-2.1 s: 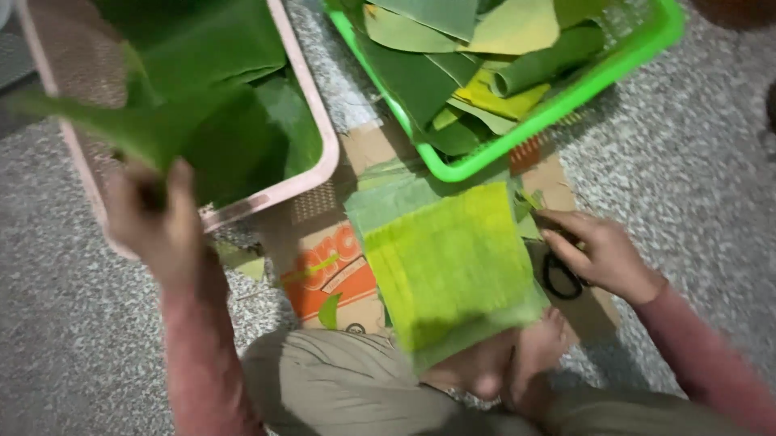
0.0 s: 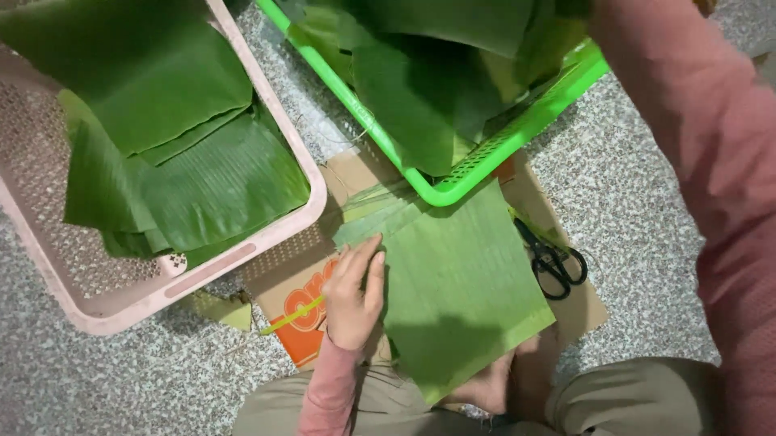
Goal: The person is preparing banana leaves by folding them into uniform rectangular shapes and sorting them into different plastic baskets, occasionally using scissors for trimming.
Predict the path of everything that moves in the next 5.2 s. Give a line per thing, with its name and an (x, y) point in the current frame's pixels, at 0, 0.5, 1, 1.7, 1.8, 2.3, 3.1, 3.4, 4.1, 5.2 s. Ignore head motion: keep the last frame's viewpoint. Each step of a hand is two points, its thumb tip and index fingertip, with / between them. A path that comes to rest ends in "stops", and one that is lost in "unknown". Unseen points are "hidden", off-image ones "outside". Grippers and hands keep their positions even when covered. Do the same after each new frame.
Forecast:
bunch of green and yellow leaf pieces: hidden (370, 65) (430, 40) (423, 96) stops
dark green curved banana leaf: hidden hidden hidden outside outside (495, 320) (570, 352) (606, 329) (584, 315) (586, 313)
left hand: (382, 256)/(383, 238) (381, 264)/(377, 243) (388, 278)/(385, 255) (358, 343)/(346, 307) (363, 342)/(351, 310) (336, 311)/(332, 304) (448, 290)/(459, 266) (439, 285)/(456, 266) (441, 288)/(459, 269) (445, 290)/(461, 269)

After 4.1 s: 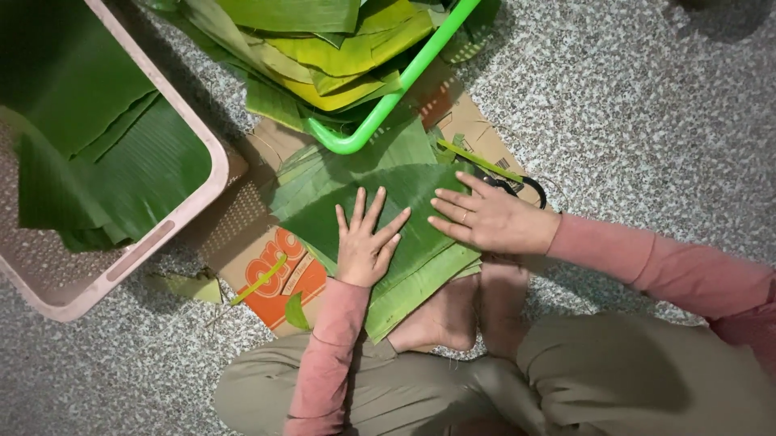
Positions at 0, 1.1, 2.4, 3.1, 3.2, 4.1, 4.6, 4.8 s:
dark green curved banana leaf: (388, 220) (388, 220) (320, 219) stops
small green leaf scrap: hidden (537, 310) (504, 238) stops
light green ribbed banana leaf: hidden hidden (350, 8) (367, 190) (379, 209) (474, 333) (455, 324) (403, 274)
left hand: (397, 236)/(411, 214) (402, 237)/(414, 213) (401, 242)/(409, 216) (351, 259)/(344, 232) (367, 279)/(364, 262) (389, 312)/(402, 303) (400, 285)/(406, 276) (341, 259)/(347, 253)
right hand: (474, 230)/(438, 216) (515, 281)/(500, 304) (442, 8)/(458, 19) (467, 242)/(445, 224) (461, 228)/(437, 205) (518, 231)/(472, 239) (428, 274)/(429, 276) (414, 210)/(410, 207)

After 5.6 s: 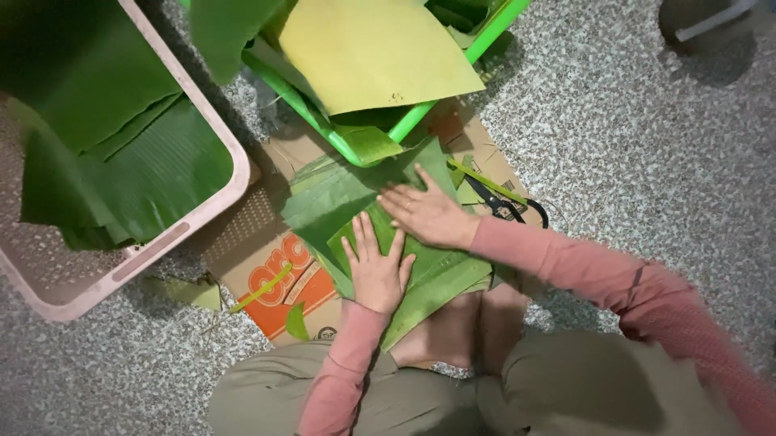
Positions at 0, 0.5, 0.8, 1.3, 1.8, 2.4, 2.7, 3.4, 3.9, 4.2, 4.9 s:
light green ribbed banana leaf: (394, 242) (336, 269) stops
dark green square leaf with grey underside: hidden outside outside outside (347, 5) (217, 272) (350, 285) (392, 248) (384, 256) (379, 240) (379, 240)
large square banana leaf with pale underside: (87, 70) (87, 70) (87, 70) (87, 70) (87, 70) (87, 70) (87, 70) (87, 70) (87, 70) (101, 86) (99, 95)
left hand: (415, 254)/(402, 229) (412, 254)/(404, 219) (419, 254)/(408, 218) (425, 256)/(413, 221) (398, 270)/(369, 225) (296, 281)/(299, 241) (386, 291)/(382, 258) (361, 269)/(352, 278) (181, 213)/(179, 227) (167, 163)/(162, 153) (134, 155)/(128, 145)
right hand: (392, 221)/(380, 197) (427, 104)/(423, 96) (371, 16)/(360, 6) outside unknown

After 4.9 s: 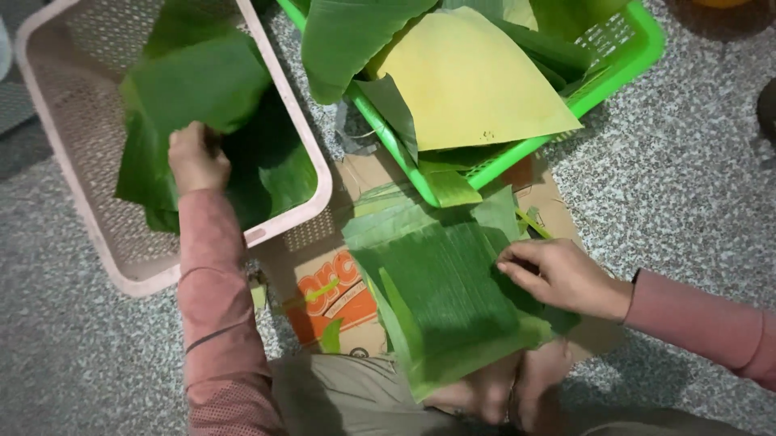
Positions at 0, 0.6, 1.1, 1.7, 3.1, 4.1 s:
large square banana leaf with pale underside: (200, 91) (217, 97) (419, 410) (445, 279) (526, 326) (526, 326)
yellow banana leaf with brown edge: (470, 82) (470, 82) (470, 82) (470, 82) (442, 282) (439, 269)
left hand: (214, 148)/(212, 138) (223, 161)/(214, 156) outside/(356, 431) (462, 307)/(465, 286) (409, 326)/(405, 304) (473, 312)/(470, 273)
right hand: (507, 270)/(502, 267) (502, 293)/(499, 293) (504, 408)/(474, 280) (490, 304)/(493, 305) (518, 278)/(504, 263) (500, 272)/(515, 242)

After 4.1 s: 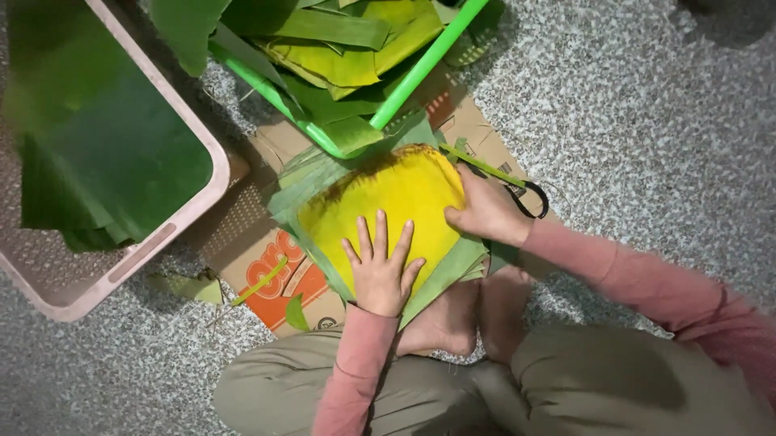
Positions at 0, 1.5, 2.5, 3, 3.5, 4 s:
yellow banana leaf with brown edge: (382, 224) (338, 234) (334, 210) (379, 209) (416, 208) (420, 222)
black scissors: (521, 195) (497, 200) (508, 267) (496, 251) (517, 233) (496, 217)
left hand: (425, 259)/(413, 221) (353, 257)/(370, 234) (366, 214)/(364, 194) (411, 224)/(393, 206) (454, 227)/(425, 204) (449, 242)/(421, 216)
right hand: (446, 213)/(458, 180) (514, 221)/(526, 201) (497, 285)/(480, 256) (479, 270)/(483, 264) (501, 247)/(494, 255) (492, 230)/(501, 236)

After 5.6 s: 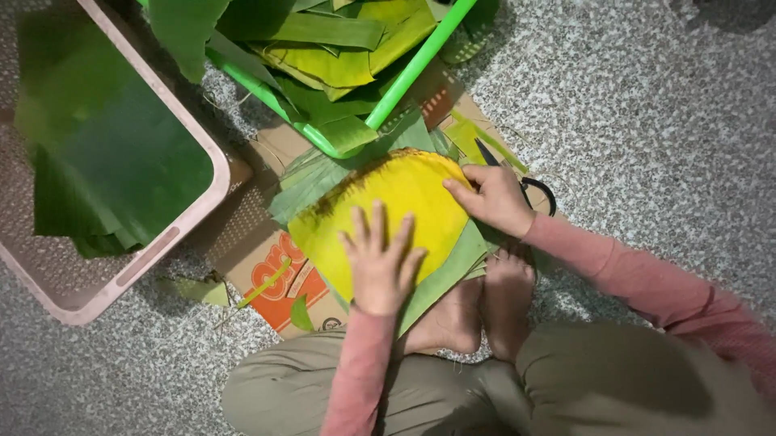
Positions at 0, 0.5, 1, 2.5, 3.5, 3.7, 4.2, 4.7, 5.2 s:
yellow banana leaf with brown edge: (382, 228) (384, 231) (384, 231) (412, 185) stops
glossy green angular leaf piece: hidden hidden hidden (392, 235) (374, 253) (384, 229) (395, 237) stops
broad green banana leaf piece: hidden hidden hidden hidden hidden hidden (421, 26) (471, 62) (320, 181)
left hand: (422, 249)/(411, 214) (437, 248)/(430, 214) (439, 250)/(432, 216) (349, 299)/(339, 287) (313, 252)/(310, 247) (318, 245)/(314, 242) (321, 246)/(313, 242) (344, 287)/(270, 279) (350, 281)/(348, 272)
right hand: (449, 185)/(468, 195) (450, 183)/(462, 179) (436, 155)/(436, 144) (435, 216)/(436, 208) (426, 227)/(422, 217) (433, 207)/(432, 197) (440, 169)/(453, 154) (503, 80)/(473, 100) (469, 260)/(465, 156)

